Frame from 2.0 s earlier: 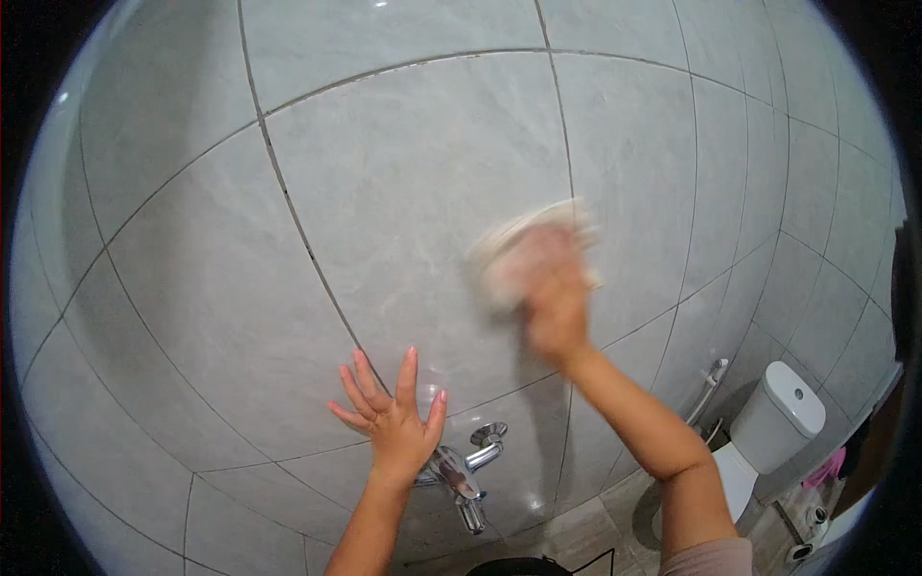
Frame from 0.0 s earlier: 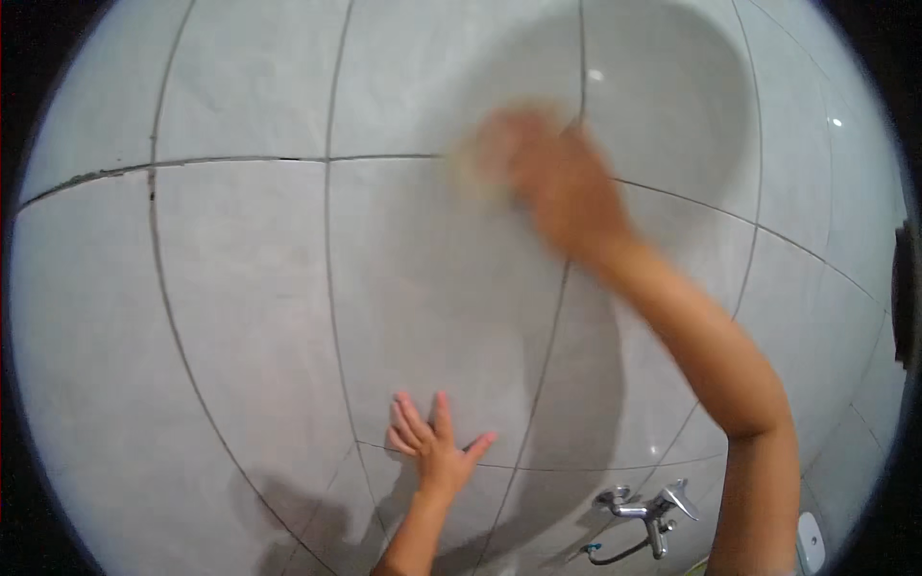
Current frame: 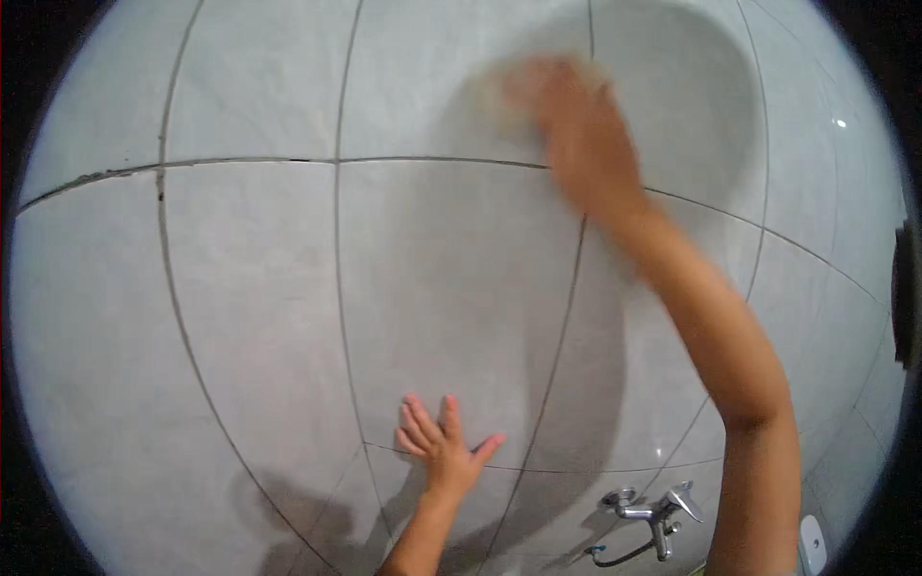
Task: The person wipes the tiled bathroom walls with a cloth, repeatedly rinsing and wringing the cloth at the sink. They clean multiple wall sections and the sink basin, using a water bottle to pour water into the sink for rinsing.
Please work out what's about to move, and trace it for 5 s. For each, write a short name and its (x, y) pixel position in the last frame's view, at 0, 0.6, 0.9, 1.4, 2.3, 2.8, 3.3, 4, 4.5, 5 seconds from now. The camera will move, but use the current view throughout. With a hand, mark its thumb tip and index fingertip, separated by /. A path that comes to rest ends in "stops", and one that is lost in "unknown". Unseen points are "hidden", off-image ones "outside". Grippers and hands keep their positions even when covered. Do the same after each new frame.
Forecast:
off-white cleaning cloth: (530, 95) (342, 184) (209, 153) hidden (289, 338) (240, 433) hidden hidden hidden hidden
left hand: (494, 437)/(438, 395) (414, 502)/(370, 461) (310, 548)/(242, 519) (212, 556)/(125, 525) (213, 556)/(138, 545) outside unknown
right hand: (520, 137)/(512, 107) (374, 207)/(355, 181) (211, 217)/(173, 171) unknown

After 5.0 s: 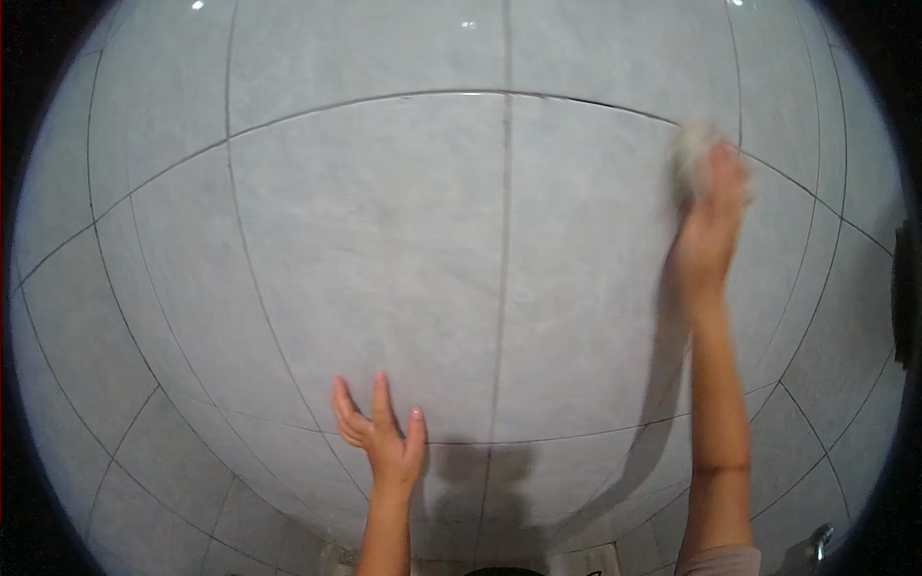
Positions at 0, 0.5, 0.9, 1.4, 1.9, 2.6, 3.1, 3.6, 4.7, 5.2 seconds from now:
off-white cleaning cloth: (706, 166) (465, 79) (240, 241) (368, 382) (226, 298) (151, 287) (112, 230) (219, 374) (399, 497) (428, 451)
left hand: (417, 410)/(379, 379) (350, 406)/(309, 376) (366, 411)/(325, 377) (367, 413)/(329, 376) (318, 390)/(286, 361) (233, 385)/(217, 358) (204, 396)/(187, 378) (177, 413)/(179, 388) (250, 444)/(248, 407) (261, 470)/(263, 424)
right hand: (687, 190)/(690, 153) (475, 99)/(453, 66) (281, 235)/(262, 230) (405, 374)/(377, 359) (258, 312)/(237, 302) (158, 274)/(150, 270) (114, 250)/(108, 235) (222, 397)/(209, 378) (378, 487)/(401, 491) (396, 457)/(410, 447)

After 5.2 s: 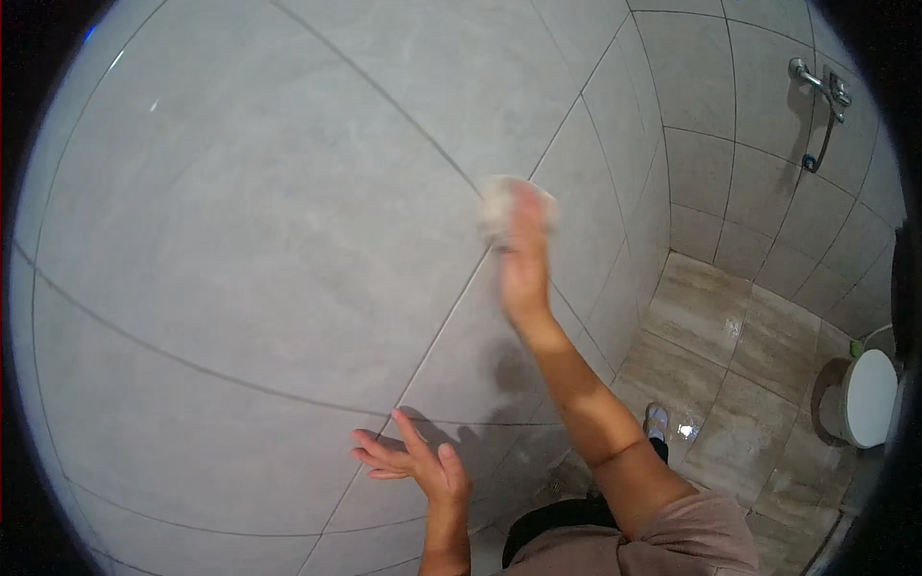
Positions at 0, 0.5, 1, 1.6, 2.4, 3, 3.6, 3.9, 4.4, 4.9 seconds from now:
off-white cleaning cloth: (516, 212) (394, 228) (436, 309) (357, 205) (432, 46) (487, 102) (621, 198) (629, 252) (589, 251) (528, 409)
left hand: (448, 444)/(389, 415) (462, 439)/(403, 408) (488, 433)/(419, 399) (543, 422)/(435, 385) (549, 398)/(437, 373) (581, 255)/(519, 246) (623, 318)/(583, 315) (613, 351)/(577, 350) (598, 393)/(571, 405) (605, 386)/(572, 400)
right hand: (504, 260)/(502, 227) (426, 258)/(389, 225) (473, 340)/(427, 306) (412, 228)/(341, 206) (465, 87)/(418, 45) (494, 133)/(460, 100) (623, 218)/(606, 206) (633, 269)/(622, 262) (583, 286)/(583, 258) (554, 385)/(537, 402)

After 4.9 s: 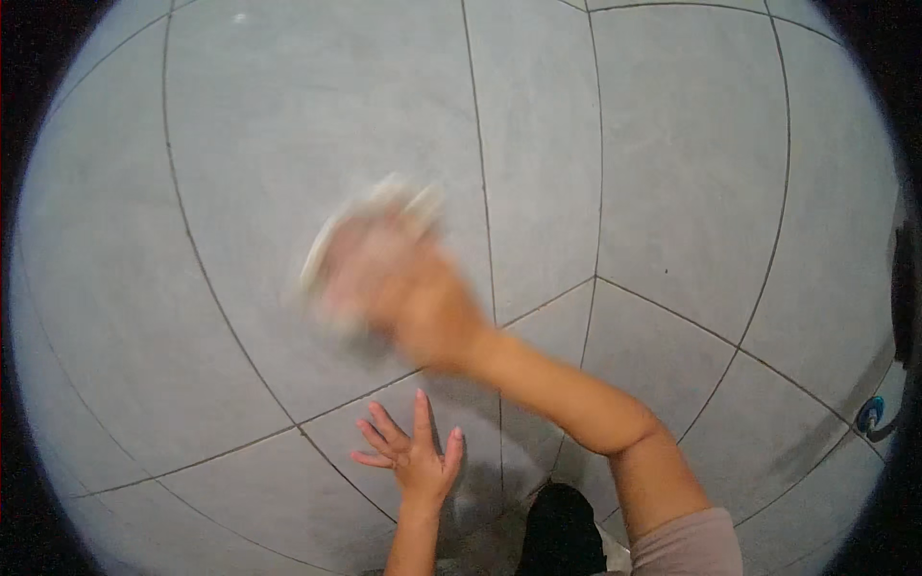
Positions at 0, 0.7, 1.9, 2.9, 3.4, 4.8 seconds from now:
off-white cleaning cloth: (369, 259) (293, 382) (493, 355) (163, 179) (161, 220) (387, 499)
left hand: (457, 431)/(417, 397) (393, 476)/(356, 441) (346, 517)/(310, 492) (309, 527)/(264, 510) (308, 526)/(260, 510) (305, 539)/(272, 518)
right hand: (413, 287)/(382, 260) (316, 384)/(281, 381) (472, 391)/(478, 365) (172, 229)/(158, 189) (187, 249)/(154, 223) (405, 510)/(380, 510)

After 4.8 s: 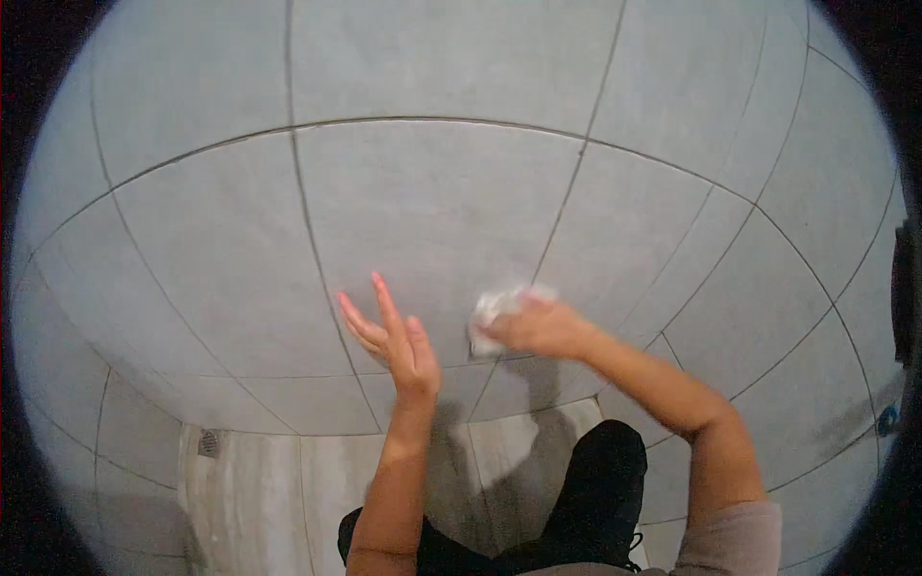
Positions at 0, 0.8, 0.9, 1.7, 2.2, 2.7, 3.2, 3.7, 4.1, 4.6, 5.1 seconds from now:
off-white cleaning cloth: (504, 317) (556, 345) (571, 343) (731, 202) (740, 138) (563, 117) (286, 239) (165, 307) (360, 348) (432, 372) (481, 344)
left hand: (412, 317)/(374, 279) (538, 356)/(515, 315) (537, 356)/(515, 315) (537, 346)/(508, 303) (470, 314)/(418, 278) (337, 318)/(281, 294) (239, 352)/(226, 334) (179, 409)/(177, 381) (171, 402)/(183, 360) (288, 324)/(267, 309) (353, 308)/(294, 314)
right hand: (517, 337)/(490, 327) (567, 354)/(558, 336) (577, 354)/(574, 334) (701, 221)/(719, 201) (716, 157)/(732, 128) (543, 159)/(517, 116) (296, 252)/(267, 238) (175, 329)/(151, 321) (368, 364)/(342, 354) (440, 386)/(414, 377) (486, 363)/(466, 351)

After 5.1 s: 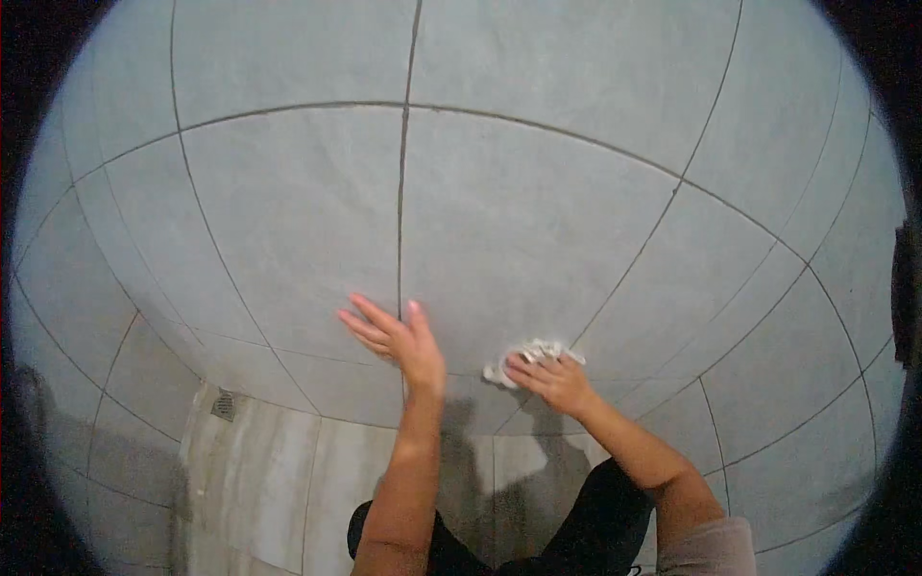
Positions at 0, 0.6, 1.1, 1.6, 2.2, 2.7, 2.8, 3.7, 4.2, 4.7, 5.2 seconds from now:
off-white cleaning cloth: (530, 361) (514, 449) (411, 466) hidden hidden hidden hidden hidden hidden hidden hidden
left hand: (414, 303)/(351, 297) (465, 312)/(403, 300) (164, 294)/(147, 274) unknown
right hand: (531, 381)/(514, 366) (511, 448)/(501, 441) (415, 446)/(408, 446) unknown

